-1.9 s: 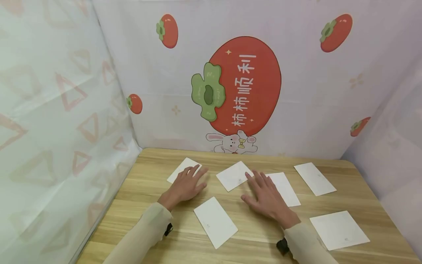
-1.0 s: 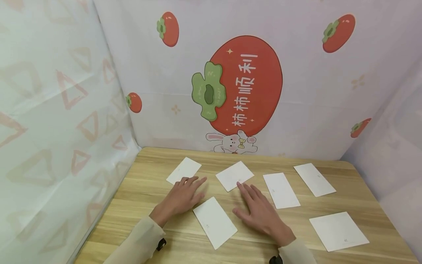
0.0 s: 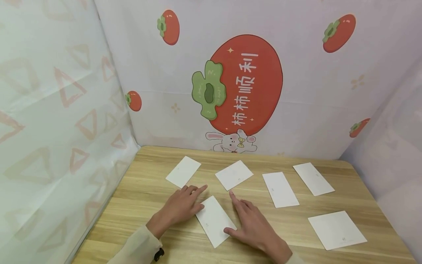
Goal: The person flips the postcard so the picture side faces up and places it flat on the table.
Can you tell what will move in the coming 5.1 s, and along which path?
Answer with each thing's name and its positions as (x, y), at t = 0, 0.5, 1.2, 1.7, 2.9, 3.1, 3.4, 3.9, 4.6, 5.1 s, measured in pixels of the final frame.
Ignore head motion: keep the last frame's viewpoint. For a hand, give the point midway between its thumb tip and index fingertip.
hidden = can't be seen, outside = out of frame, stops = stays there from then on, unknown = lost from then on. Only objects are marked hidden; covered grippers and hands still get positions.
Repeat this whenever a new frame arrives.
left hand: (205, 197) (205, 202) (200, 209) (198, 212) (194, 201) (195, 198) (195, 198) (196, 205) stops
right hand: (228, 212) (224, 218) (223, 222) (223, 221) (224, 220) (224, 220) (223, 220) (228, 212) (235, 211) (232, 220)

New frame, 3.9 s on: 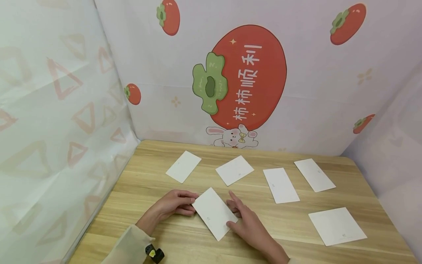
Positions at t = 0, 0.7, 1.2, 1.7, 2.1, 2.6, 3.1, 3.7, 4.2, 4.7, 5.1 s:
blue postcard with four lines of text and white back: (214, 214) (214, 212) (216, 211) (217, 207) (219, 198) (218, 200) (219, 201) (219, 203) (219, 204) stops
right hand: (228, 209) (235, 207) (233, 216) (235, 210) (236, 207) (235, 207) (235, 203) (236, 202) (236, 203) (240, 200) (242, 197)

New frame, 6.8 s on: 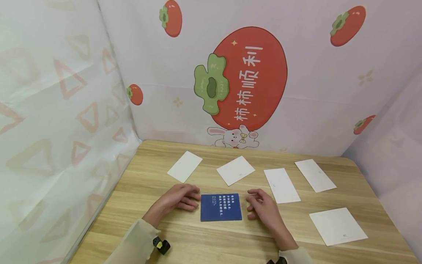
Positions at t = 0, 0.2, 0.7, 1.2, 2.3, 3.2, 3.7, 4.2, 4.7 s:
left hand: (197, 190) (198, 187) (205, 180) (208, 173) (215, 167) stops
right hand: (248, 196) (249, 194) (254, 185) (256, 174) (256, 166) stops

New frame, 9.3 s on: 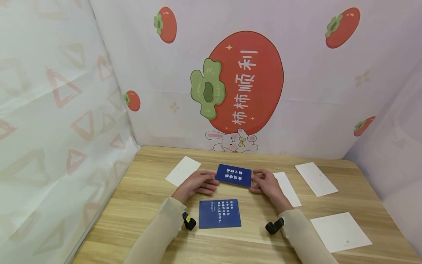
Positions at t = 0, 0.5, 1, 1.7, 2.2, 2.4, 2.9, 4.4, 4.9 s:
left hand: (215, 176) (208, 175) (195, 171) (181, 168) (173, 166) (171, 166) (169, 166) (174, 169) (175, 170)
right hand: (253, 175) (254, 174) (238, 173) (215, 172) (203, 174) (199, 175) stops

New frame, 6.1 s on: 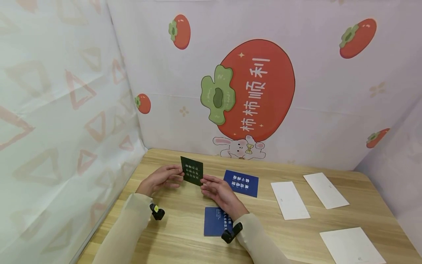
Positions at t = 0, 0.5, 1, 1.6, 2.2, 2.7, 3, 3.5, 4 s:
green postcard with white back: (193, 171) (193, 172) (193, 172) (194, 173) (193, 175) (193, 177) (193, 179) stops

